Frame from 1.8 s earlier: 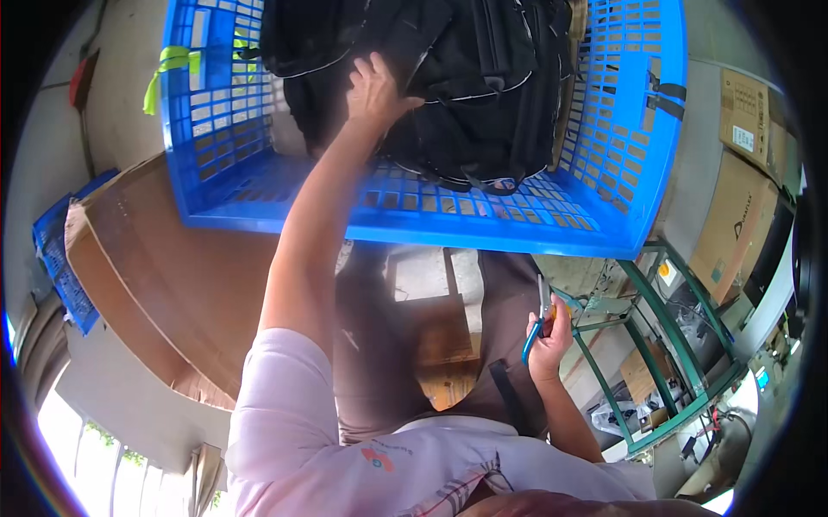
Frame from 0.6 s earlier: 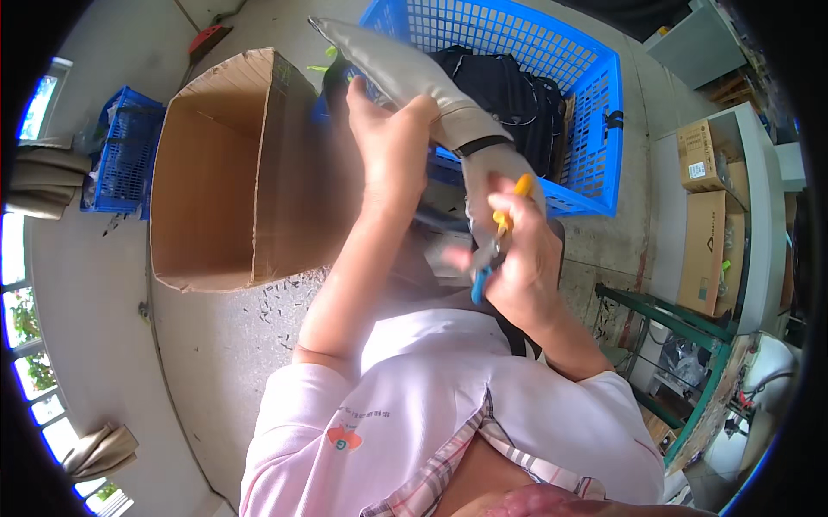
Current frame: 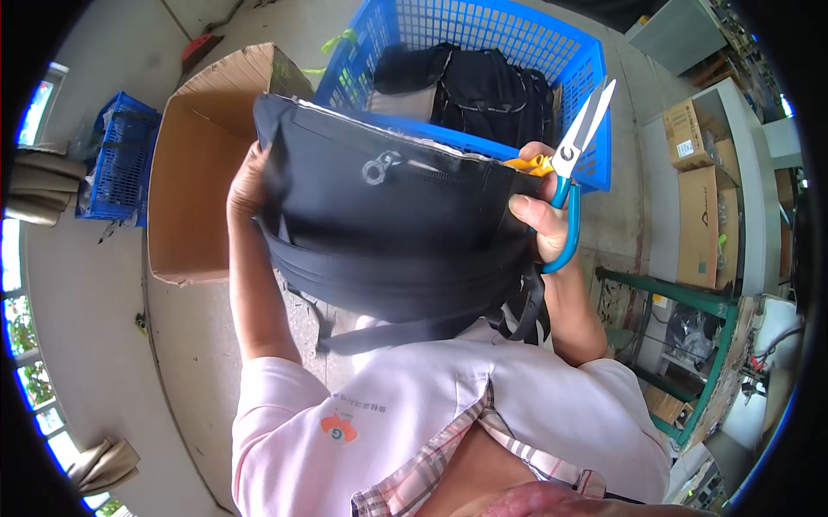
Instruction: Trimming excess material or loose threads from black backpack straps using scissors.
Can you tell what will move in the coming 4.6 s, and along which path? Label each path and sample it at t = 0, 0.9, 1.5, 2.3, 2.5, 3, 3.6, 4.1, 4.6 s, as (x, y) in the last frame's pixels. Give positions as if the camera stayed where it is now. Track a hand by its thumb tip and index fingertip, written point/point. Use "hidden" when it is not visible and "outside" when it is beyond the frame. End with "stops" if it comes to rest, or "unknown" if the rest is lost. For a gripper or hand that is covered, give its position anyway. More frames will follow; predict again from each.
scissors with blue and yellow handles: (564, 165) (577, 225) (563, 219) (592, 207) (578, 201) (576, 199) (569, 188) (560, 186) (544, 175)
black backpack panel: (395, 213) (391, 227) (381, 235) (396, 228) (399, 228) (397, 232) (398, 226) (395, 219) (396, 217)
left hand: (261, 141)/(273, 137) (259, 145)/(259, 134) (255, 155)/(256, 142) (263, 139)/(261, 119) (261, 137)/(263, 112) stops
right hand: (516, 200)/(517, 156) (552, 267)/(581, 208) (540, 256)/(567, 210) (572, 255)/(588, 195) (566, 256)/(581, 198) (561, 249)/(583, 199) (563, 246)/(582, 190) (550, 244)/(570, 188) (536, 230)/(555, 173)

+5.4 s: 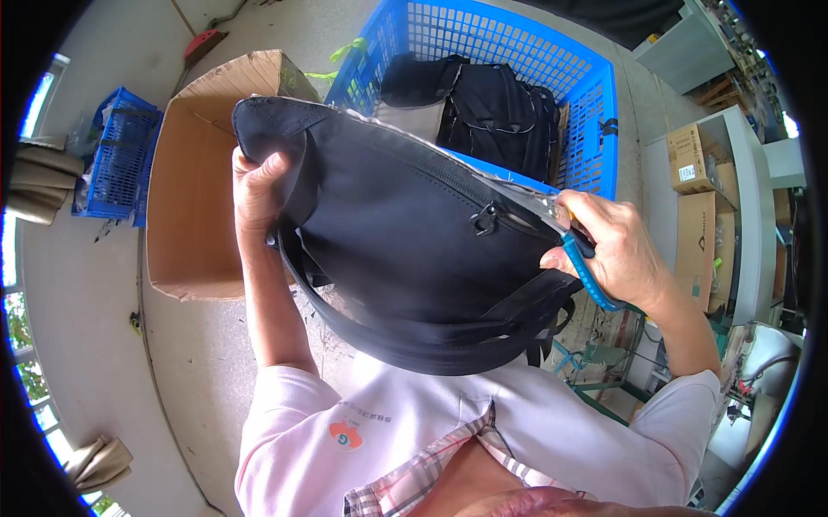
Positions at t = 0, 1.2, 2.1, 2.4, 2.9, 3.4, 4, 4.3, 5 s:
scissors with blue and yellow handles: (556, 216) (543, 166) (520, 179) (514, 173) (496, 162) (558, 116) (599, 290) (623, 207) (572, 171)
black backpack panel: (408, 239) (420, 221) (409, 229) (414, 230) (414, 228) (407, 227) (482, 147) (472, 162) (461, 195)
left hand: (284, 156)/(283, 134) (304, 125)/(312, 116) (288, 148)/(300, 123) (292, 149)/(303, 119) (300, 149)/(306, 123) (300, 151)/(311, 132) (294, 189)/(309, 172) (342, 221)/(352, 210) (400, 132)/(407, 98)
right hand: (540, 268)/(566, 214) (529, 237)/(552, 159) (500, 237)/(530, 172) (497, 228)/(524, 165) (478, 229)/(508, 158) (530, 161)/(529, 122) (634, 184)/(597, 164) (594, 215)/(596, 198) (534, 214)/(536, 175)

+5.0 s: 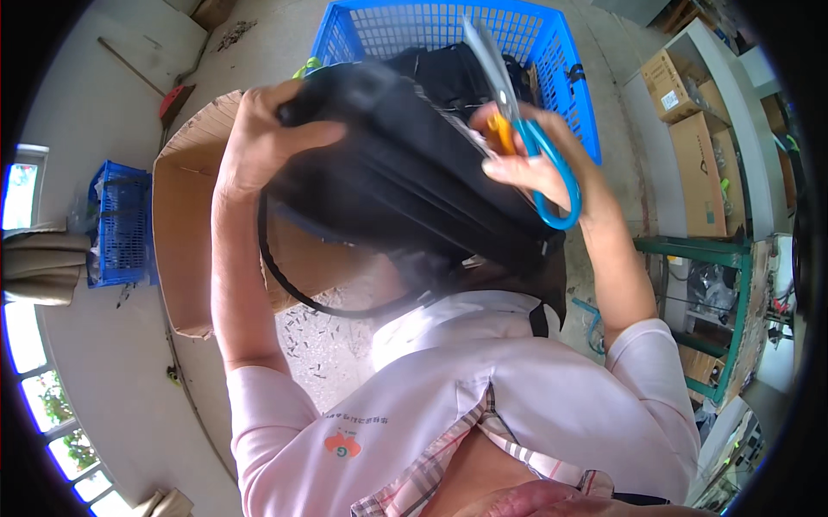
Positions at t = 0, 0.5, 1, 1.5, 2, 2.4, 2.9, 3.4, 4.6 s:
scissors with blue and yellow handles: (514, 119) (528, 212) (567, 224) (564, 247) (555, 247) (555, 247) (557, 240) (553, 237) (503, 207)
black backpack panel: (408, 174) (394, 195) (379, 225) (370, 235) (366, 234) (369, 234) (368, 228) (366, 229) (374, 212)
left hand: (334, 134)/(336, 103) (272, 151)/(273, 122) (231, 180)/(228, 144) (224, 188)/(226, 148) (223, 181)/(220, 150) (227, 181)/(224, 152) (229, 182)/(226, 154) (230, 181)/(227, 152) (252, 187)/(248, 157)
right hand: (486, 173)/(480, 134) (517, 260)/(517, 192) (557, 275)/(559, 207) (555, 294)/(553, 236) (547, 288)/(545, 237) (543, 286)/(546, 239) (548, 282)/(550, 229) (544, 282)/(545, 224) (498, 254)/(508, 202)

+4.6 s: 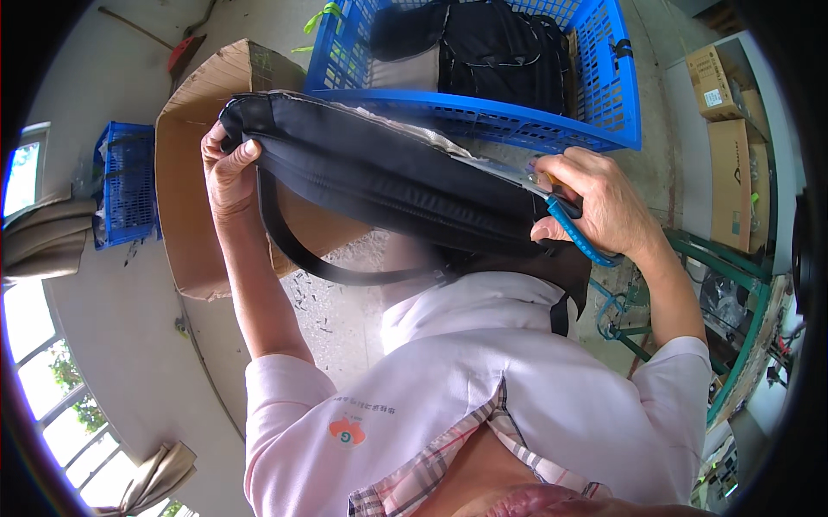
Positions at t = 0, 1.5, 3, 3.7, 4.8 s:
scissors with blue and yellow handles: (543, 191) (479, 165) (460, 149) (405, 122) (418, 100)
black backpack panel: (395, 178) (373, 179) (357, 186) (364, 184) (381, 183)
left hand: (253, 149)/(250, 115) (263, 159)/(265, 122) (263, 178)/(264, 141) (289, 171)/(287, 127) (330, 173)/(312, 148)
right hand: (530, 245)/(548, 186) (464, 212)/(489, 152) (440, 198)/(459, 145) (399, 189)/(405, 101) (420, 158)/(427, 84)

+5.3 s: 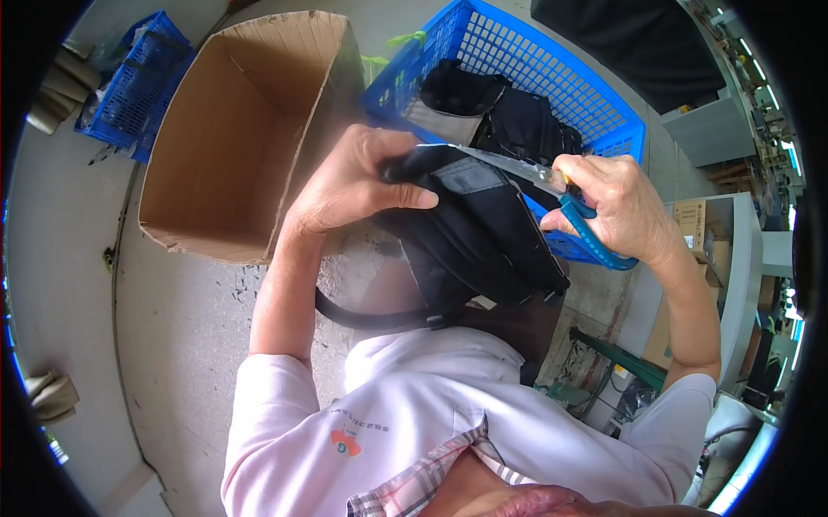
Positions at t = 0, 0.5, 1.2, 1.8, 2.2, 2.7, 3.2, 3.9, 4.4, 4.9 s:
scissors with blue and yellow handles: (558, 185) (531, 184) (518, 181) (630, 144) (597, 218) (535, 288) (554, 316) (553, 295) (659, 239) (581, 224)
black backpack panel: (472, 233) (467, 222) (454, 225) (368, 162) (218, 152) hidden hidden hidden hidden hidden
black backpack panel: (461, 90) (461, 90) (461, 90) (461, 90) (461, 90) (461, 90) (462, 96) (483, 31) (483, 107) (503, 189)
left hand: (432, 206)/(413, 175) (418, 191)/(415, 157) (416, 188)/(379, 172) (188, 148)/(195, 93) (141, 184)/(141, 189) (434, 91)/(429, 88) (454, 110)/(453, 123) (465, 7)/(462, 4) outside (498, 70)/(476, 38)
right hand: (541, 229)/(569, 189) (512, 236)/(534, 175) (498, 219)/(526, 170) (607, 146)/(604, 131) (580, 213)/(584, 206) (527, 294)/(545, 282) (547, 315)/(564, 308) (545, 300)/(563, 289) (635, 242)/(653, 207) (550, 241)/(566, 209)

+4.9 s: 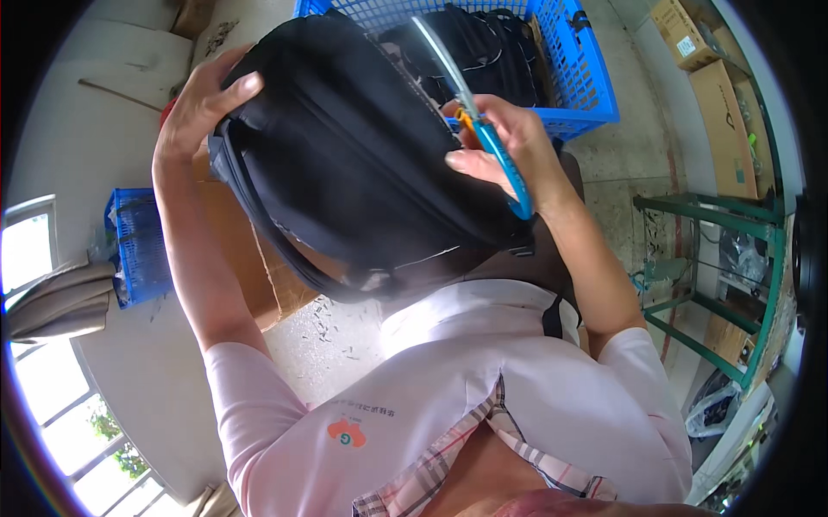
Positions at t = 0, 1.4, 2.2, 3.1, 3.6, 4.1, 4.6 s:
scissors with blue and yellow handles: (475, 119) (532, 238) (529, 179) (470, 157) (460, 146) (447, 131) (407, 145)
black backpack panel: (362, 155) (362, 185) (378, 169) (377, 174) (379, 180) (360, 199) (339, 221)
left hand: (265, 84)/(260, 62) (248, 102)/(246, 85) (274, 99)/(270, 88) (282, 116)/(281, 108) (291, 127)/(288, 112) (276, 157)/(276, 149) (274, 183)/(275, 172)
right hand: (447, 164)/(446, 117) (514, 271)/(528, 224) (507, 216)/(528, 163) (450, 192)/(478, 158) (436, 185)/(466, 151) (425, 191)/(445, 120) (402, 209)/(415, 131)

